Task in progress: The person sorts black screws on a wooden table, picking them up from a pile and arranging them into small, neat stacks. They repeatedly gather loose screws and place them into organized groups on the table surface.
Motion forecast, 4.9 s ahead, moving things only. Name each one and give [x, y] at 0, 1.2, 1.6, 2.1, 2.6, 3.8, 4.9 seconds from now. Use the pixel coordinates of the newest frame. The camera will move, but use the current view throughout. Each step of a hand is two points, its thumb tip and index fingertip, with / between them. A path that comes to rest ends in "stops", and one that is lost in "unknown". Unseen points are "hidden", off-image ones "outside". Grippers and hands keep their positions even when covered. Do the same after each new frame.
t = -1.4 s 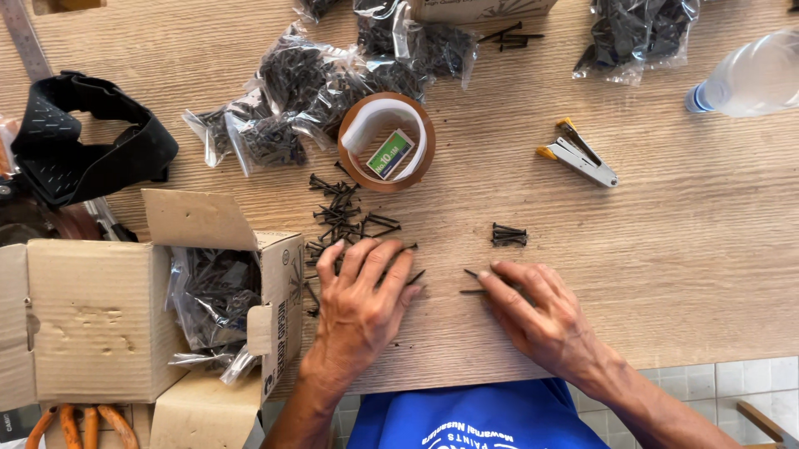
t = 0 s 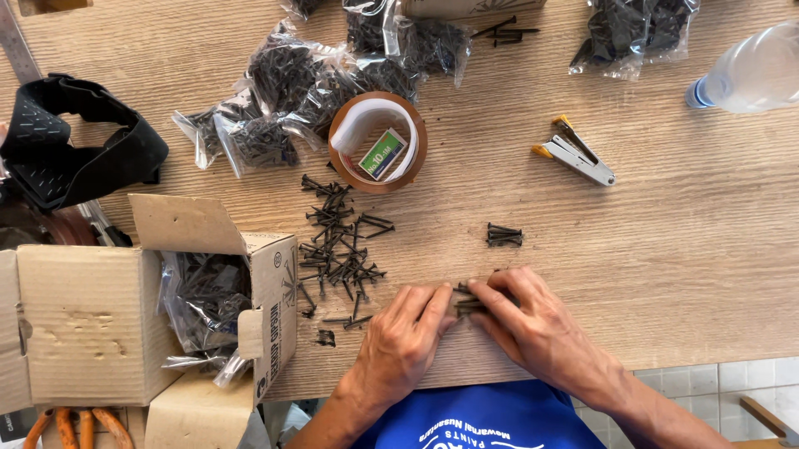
bunch of black screws: [503, 234] [575, 263] [779, 221] outside outside hidden hidden
left hand: [457, 313]/[450, 287] [546, 265]/[567, 250] [742, 226]/[750, 220] outside outside [343, 276]/[342, 275] [344, 288]/[331, 270]
right hand: [475, 314]/[471, 282] [595, 271]/[577, 254] [794, 233]/[783, 209] outside outside [523, 229]/[533, 233] [193, 284]/[189, 285]

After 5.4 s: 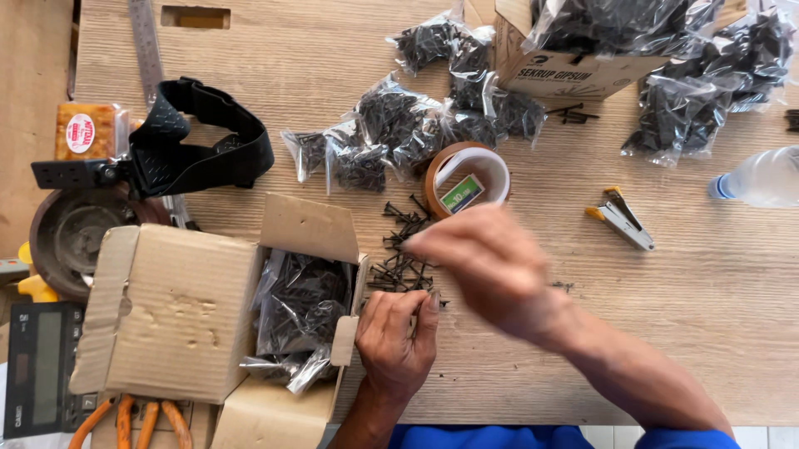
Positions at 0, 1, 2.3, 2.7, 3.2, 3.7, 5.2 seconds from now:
left hand: [432, 299]/[425, 296] [448, 284]/[441, 276] [404, 304]/[398, 298] [422, 294]/[418, 280] [417, 291]/[416, 276] [411, 268]/[422, 249] [406, 230]/[416, 230]
right hand: [432, 242]/[414, 243] [514, 170]/[502, 169] [321, 303]/[330, 301] [407, 235]/[381, 228] [463, 241]/[439, 236] [448, 244]/[455, 252] [465, 260]/[477, 256]

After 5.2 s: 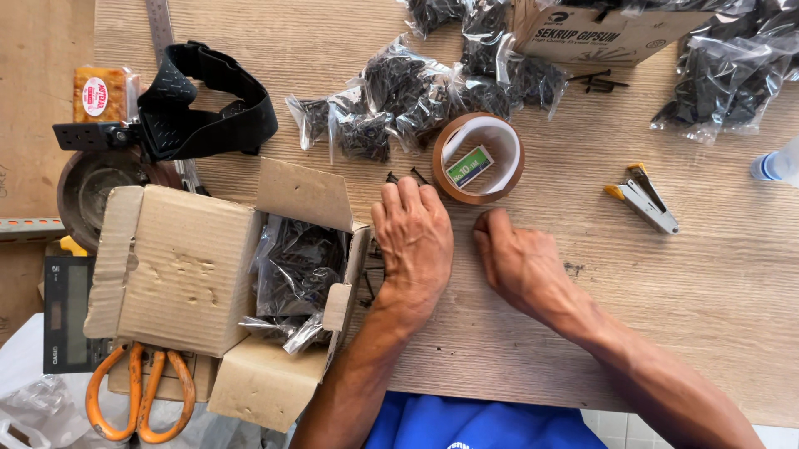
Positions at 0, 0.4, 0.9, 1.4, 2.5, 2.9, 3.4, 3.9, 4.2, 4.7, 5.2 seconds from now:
bunch of black screws: hidden hidden hidden hidden hidden hidden [487, 257] [548, 266] [552, 261] [575, 270] [579, 271]
left hand: [417, 202]/[427, 204] [431, 258]/[425, 257] [316, 280]/[309, 280] [319, 255]/[319, 260] [279, 283]/[277, 278] [345, 360]/[351, 330] [445, 300]/[440, 277] [493, 270]/[491, 258] [537, 273]/[529, 248] [500, 258]/[518, 240] [534, 275]/[561, 256]
right hand: [476, 236]/[490, 233] [481, 245]/[486, 247] [340, 252]/[343, 253] [396, 319]/[397, 313] [326, 260]/[328, 257] [413, 274]/[410, 264] [503, 280]/[490, 265] [572, 273]/[569, 266] [558, 271]/[558, 254] [589, 286]/[585, 269] [584, 304]/[585, 299]

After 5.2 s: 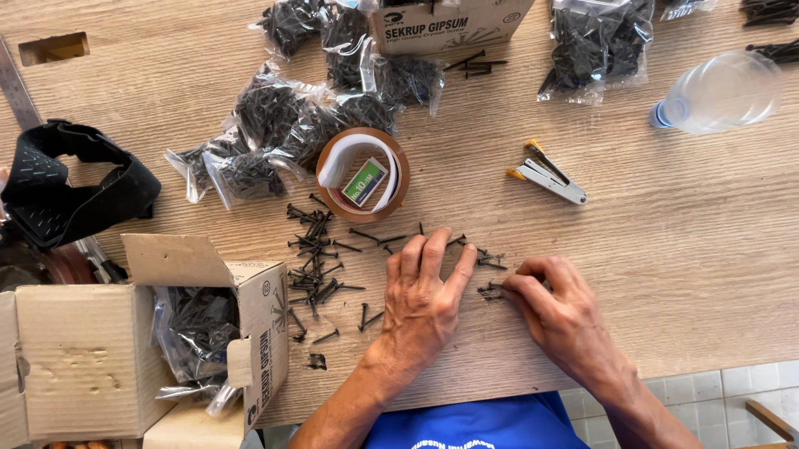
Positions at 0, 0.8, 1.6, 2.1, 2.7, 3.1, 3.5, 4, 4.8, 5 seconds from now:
small bunch of black screws: hidden hidden hidden hidden hidden hidden [406, 259] [427, 267] [454, 300] [460, 304]
left hand: [449, 272]/[471, 248] [413, 276]/[421, 252] [416, 284]/[416, 266] [440, 284]/[437, 267] [401, 288]/[407, 269] [386, 291]/[396, 273] [388, 279]/[385, 255] [407, 277]/[402, 260] [405, 271]/[416, 266] [409, 268]/[414, 262]
right hand: [507, 289]/[507, 284] [493, 278]/[480, 258] [474, 245]/[448, 235] [518, 242]/[495, 226] [490, 280]/[481, 258] [493, 273]/[492, 247] [404, 286]/[405, 246] [440, 281]/[440, 276] [472, 304]/[472, 298] [483, 311]/[476, 302]

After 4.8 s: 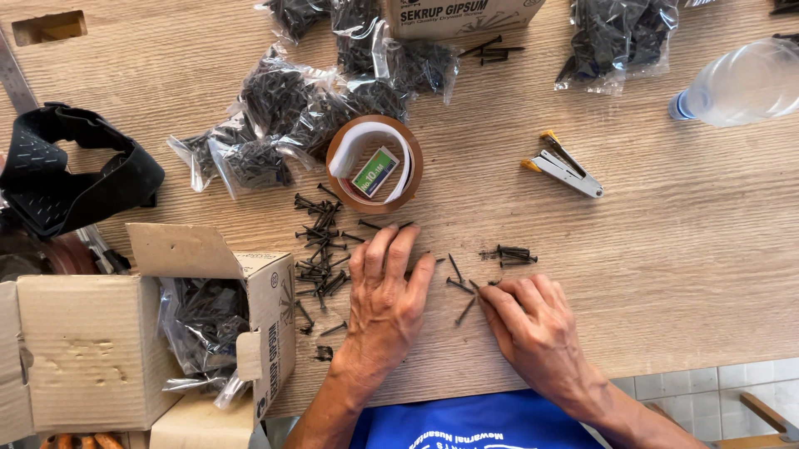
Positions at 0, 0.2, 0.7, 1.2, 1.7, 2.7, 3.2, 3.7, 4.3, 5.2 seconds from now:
bunch of black screws: [516, 254] [516, 254] [516, 254] [516, 254] [516, 254] [516, 254] [519, 267] [513, 274] [619, 265] outside
small bunch of black screws: [464, 293] [471, 296] [481, 301] [490, 299] [482, 307] [509, 301] hidden hidden hidden hidden
left hand: [416, 263]/[427, 258] [421, 260]/[426, 254] [441, 281]/[460, 271] [435, 291]/[450, 277] [467, 322]/[476, 312] [488, 313]/[510, 285] [495, 292]/[502, 245] [493, 297]/[503, 231] [595, 282]/[610, 246] [753, 147]/[797, 77]
right hand: [483, 297]/[483, 291] [493, 304]/[487, 295] [487, 323]/[486, 312] [500, 321]/[507, 298] [495, 313]/[484, 300] [517, 313]/[506, 291] [511, 282]/[519, 244] [513, 287]/[499, 258] [625, 276]/[611, 253] [777, 120]/[784, 89]

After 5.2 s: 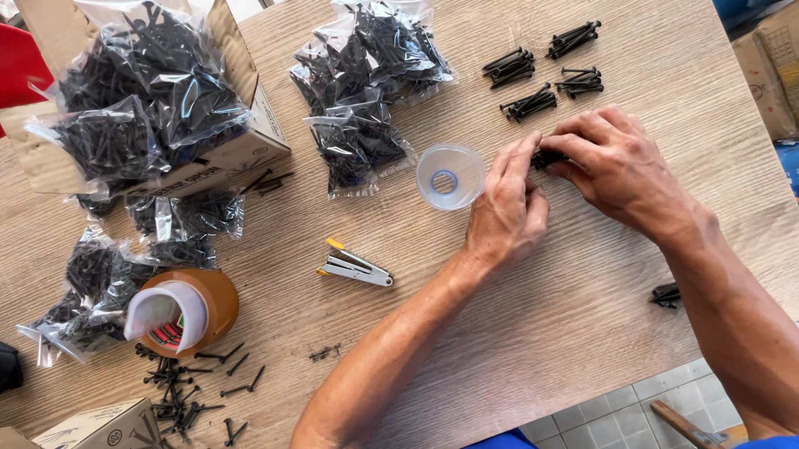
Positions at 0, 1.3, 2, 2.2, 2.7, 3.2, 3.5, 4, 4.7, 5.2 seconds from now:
bunch of black screws: hidden [260, 376] [273, 361] [291, 347] [301, 351] [284, 382] [302, 384] [308, 383] stops
left hand: [532, 196]/[539, 132] [203, 434]/[197, 418] [212, 409]/[211, 384] [228, 378]/[220, 363] [232, 375]/[241, 368] [274, 394]/[269, 371] [282, 399]/[282, 378] [284, 398]/[289, 373] outside/[215, 439] outside/[198, 436]
right hand: [547, 166]/[542, 138] [295, 374]/[269, 360] [291, 362]/[283, 355] [306, 343]/[300, 347] [313, 345]/[311, 349] [309, 373]/[297, 371] [327, 384]/[312, 365] [331, 385]/[316, 370] [236, 406]/[232, 398] [242, 416]/[248, 417]

